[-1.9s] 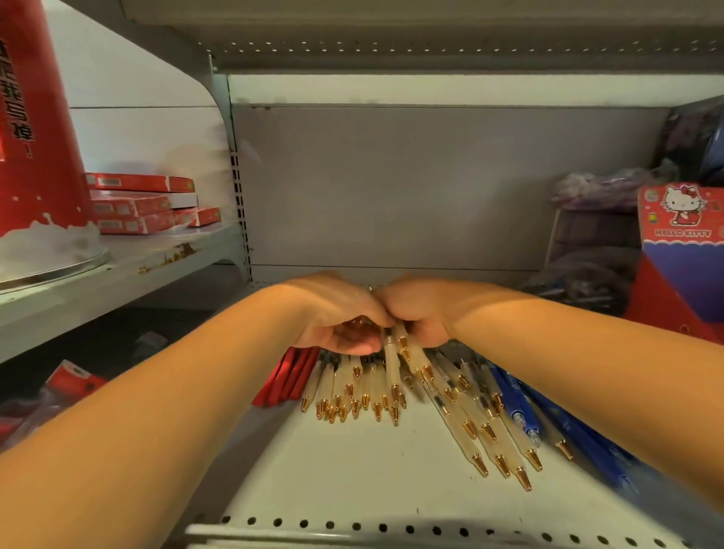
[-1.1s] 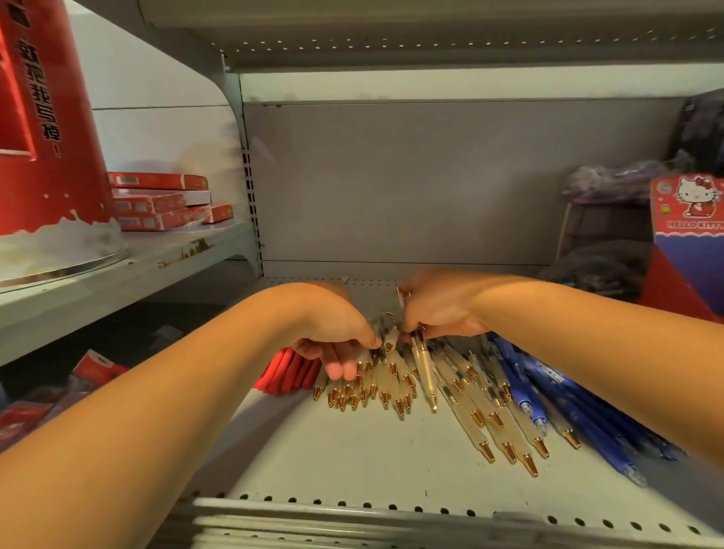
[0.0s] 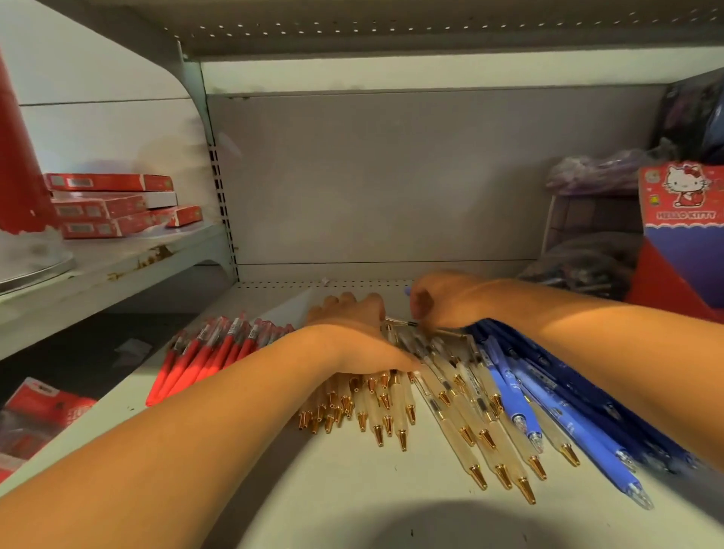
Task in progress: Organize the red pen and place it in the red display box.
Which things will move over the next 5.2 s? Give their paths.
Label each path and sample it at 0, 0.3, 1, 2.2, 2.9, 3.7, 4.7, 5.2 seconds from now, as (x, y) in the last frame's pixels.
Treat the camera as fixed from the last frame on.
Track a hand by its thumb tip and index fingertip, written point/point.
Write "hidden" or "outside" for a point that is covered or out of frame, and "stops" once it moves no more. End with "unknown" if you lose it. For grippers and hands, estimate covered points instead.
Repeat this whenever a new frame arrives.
bunch of beige gold-tipped pens: (469, 413) (469, 413) (483, 429) (479, 407) (422, 385) (415, 408) (409, 391) (412, 391)
left hand: (424, 363)/(384, 317) (414, 357)/(387, 316) (440, 351)/(421, 333) (399, 354)/(415, 336) (392, 355)/(410, 312) (418, 351)/(417, 323) (418, 353)/(404, 322) (426, 353)/(400, 320)
right hand: (418, 332)/(413, 321) (415, 312)/(417, 310) (423, 426)/(459, 376) (416, 378)/(432, 374) (388, 362)/(388, 371) (427, 544)/(425, 413) (428, 459)/(416, 399) (417, 323)/(418, 328)

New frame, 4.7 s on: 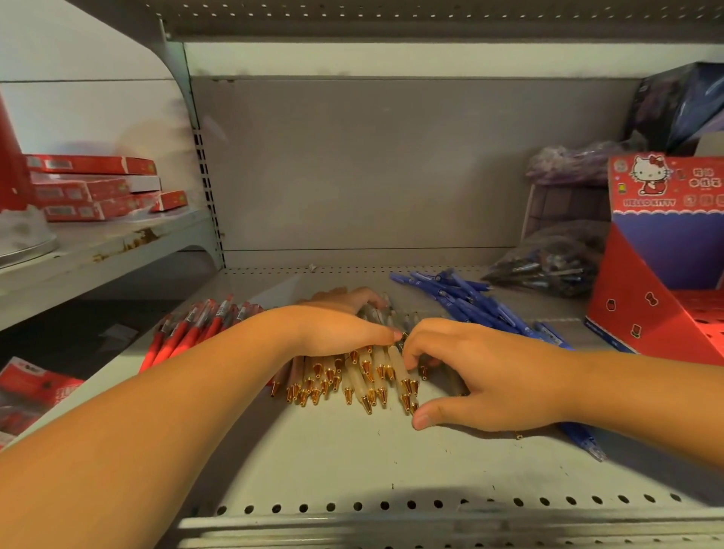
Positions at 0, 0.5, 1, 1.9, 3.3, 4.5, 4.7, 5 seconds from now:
pair of beige gold-tipped pens: (518, 409) (518, 409) (518, 409) (518, 409) (518, 409) (518, 409) (518, 409) (495, 399)
left hand: (401, 332)/(388, 304) (409, 331)/(385, 302) (407, 339)/(367, 283) (404, 335)/(374, 293) (404, 334)/(376, 295) (471, 357)/(459, 354) (455, 342)/(443, 344) (432, 339)/(440, 335)
right hand: (409, 424)/(399, 372) (400, 302)/(401, 308) (365, 299)/(375, 306) (384, 303)/(401, 319) (427, 334)/(440, 332) (468, 359)/(520, 352) (458, 371)/(505, 357) (461, 355)/(484, 350)

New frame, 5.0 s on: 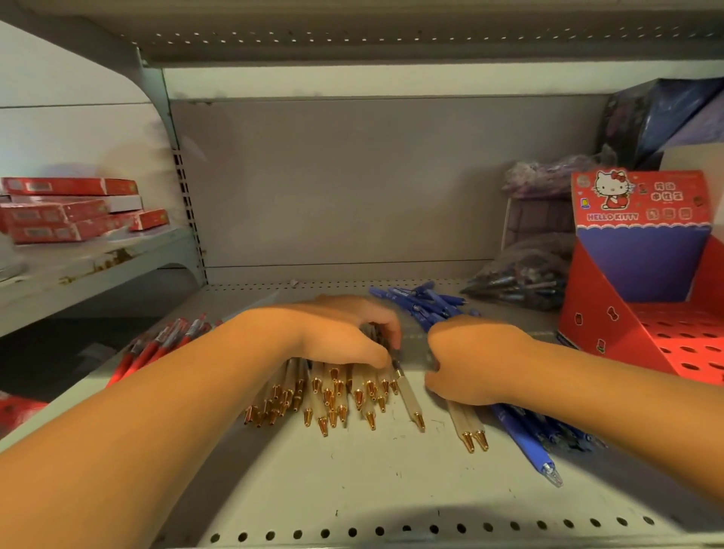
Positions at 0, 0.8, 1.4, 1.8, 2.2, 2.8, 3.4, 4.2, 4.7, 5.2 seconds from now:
bunch of beige gold-tipped pens: (362, 385) (362, 385) (362, 385) (373, 377) (370, 380) (369, 381) (375, 396) stops
pair of beige gold-tipped pens: (464, 417) (432, 391) (425, 389) (412, 381) (403, 385) (405, 385) (419, 389) hidden hidden hidden
small handful of blue pens: hidden hidden hidden hidden hidden hidden (504, 375) (512, 380) (492, 352) (431, 382)
left hand: (395, 357)/(405, 352) (397, 342)/(388, 328) (404, 325)/(397, 319) (404, 326)/(384, 340) (404, 322)/(391, 325) (406, 335)/(386, 337) (436, 360)/(428, 362) (436, 372)/(407, 383) (429, 375)/(406, 383) (430, 376)/(438, 340)
right hand: (427, 372)/(448, 367) (399, 357)/(402, 357) (413, 458)/(406, 372) (397, 437)/(387, 368) (393, 437)/(373, 348) (396, 435)/(379, 362) (461, 362)/(482, 337) (467, 371)/(487, 351) (461, 355)/(473, 334) (437, 342)/(425, 350)

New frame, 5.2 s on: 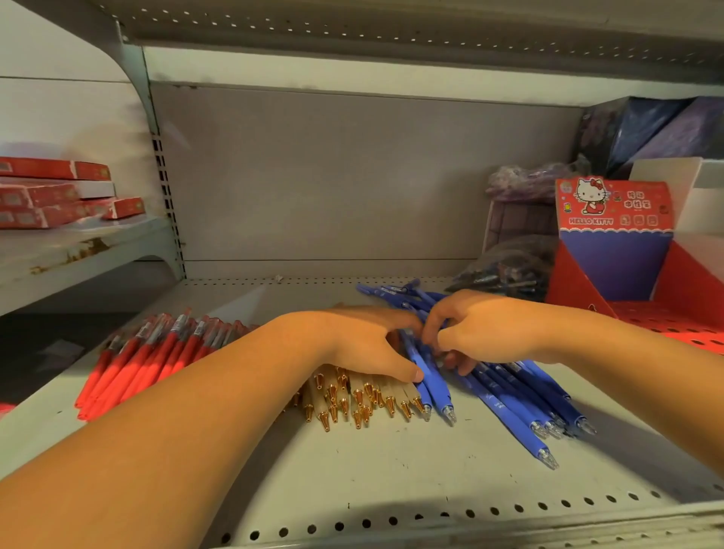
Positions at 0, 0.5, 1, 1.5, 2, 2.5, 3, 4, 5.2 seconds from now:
bunch of blue pens: (520, 394) (520, 394) (529, 404) (525, 408) (474, 367) (462, 376) (456, 383) stops
left hand: (427, 370)/(432, 335) (421, 367)/(431, 359) (422, 373)/(426, 362) (422, 369)/(429, 369) (433, 369)/(418, 321) (438, 347)/(428, 338) (449, 345)/(443, 342) (447, 352)/(427, 320) (448, 356)/(425, 325)
right hand: (434, 337)/(422, 345) (463, 390)/(505, 370) (470, 383)/(494, 362) (461, 384)/(475, 365) (424, 349)/(424, 349) (429, 357)/(435, 332) (471, 348)/(503, 343) (434, 346)/(440, 313) (488, 331)/(474, 338)

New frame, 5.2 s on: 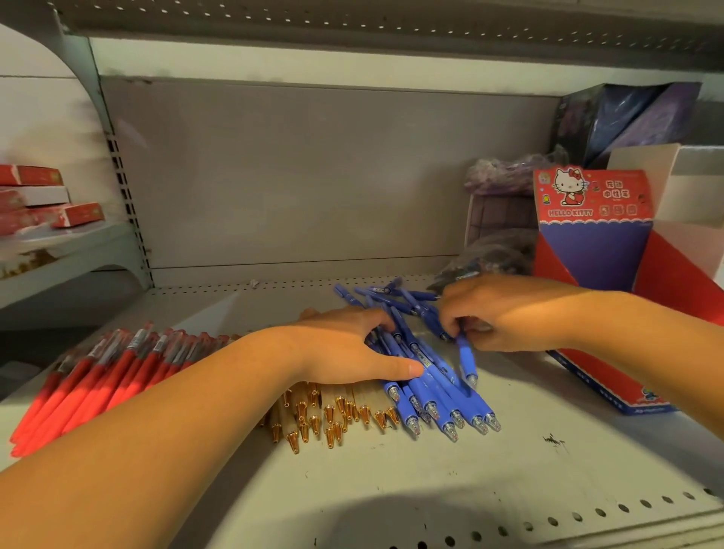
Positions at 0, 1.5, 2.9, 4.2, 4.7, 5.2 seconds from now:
few blue retractable pens: hidden (416, 296) (412, 308) (461, 302) (485, 383) (519, 428)
left hand: (426, 362)/(403, 329) (426, 359)/(423, 317) (413, 357)/(400, 323) (411, 360)/(401, 327) (436, 342)/(416, 327) (482, 334)/(471, 324)
right hand: (469, 332)/(454, 340) (439, 347)/(438, 359) (369, 311)/(393, 294) (409, 288)/(416, 291) (439, 337)/(459, 347) (489, 438)/(491, 398)

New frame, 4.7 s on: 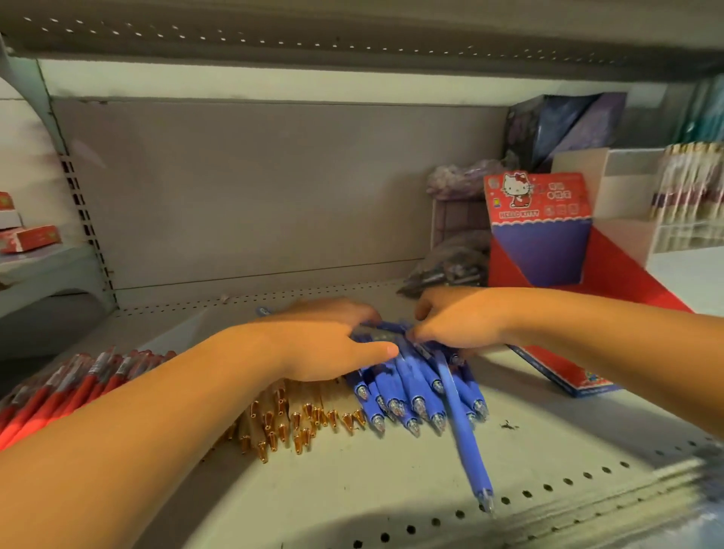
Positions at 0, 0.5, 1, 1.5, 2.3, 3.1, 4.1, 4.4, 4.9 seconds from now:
bunch of blue pens: (413, 383) (400, 384) (399, 385) (396, 378) (411, 382) (416, 385) (416, 385) (414, 382) (395, 382)
few blue retractable pens: (447, 379) (469, 417) (483, 400) (437, 368) hidden hidden hidden hidden hidden
left hand: (400, 344)/(383, 331) (446, 333)/(437, 325) (439, 322)/(430, 336) (399, 318)/(396, 321) (409, 329)/(378, 312) (307, 314)/(283, 308) (383, 354)/(376, 351) (402, 331)/(367, 345) (394, 315)/(371, 343)
right hand: (405, 339)/(423, 347) (446, 430)/(449, 393) (455, 392)/(454, 384) (460, 364)/(467, 363) (439, 362)/(454, 366) (365, 331)/(374, 323) (436, 337)/(444, 337) (432, 351)/(437, 350) (411, 450)/(395, 366)

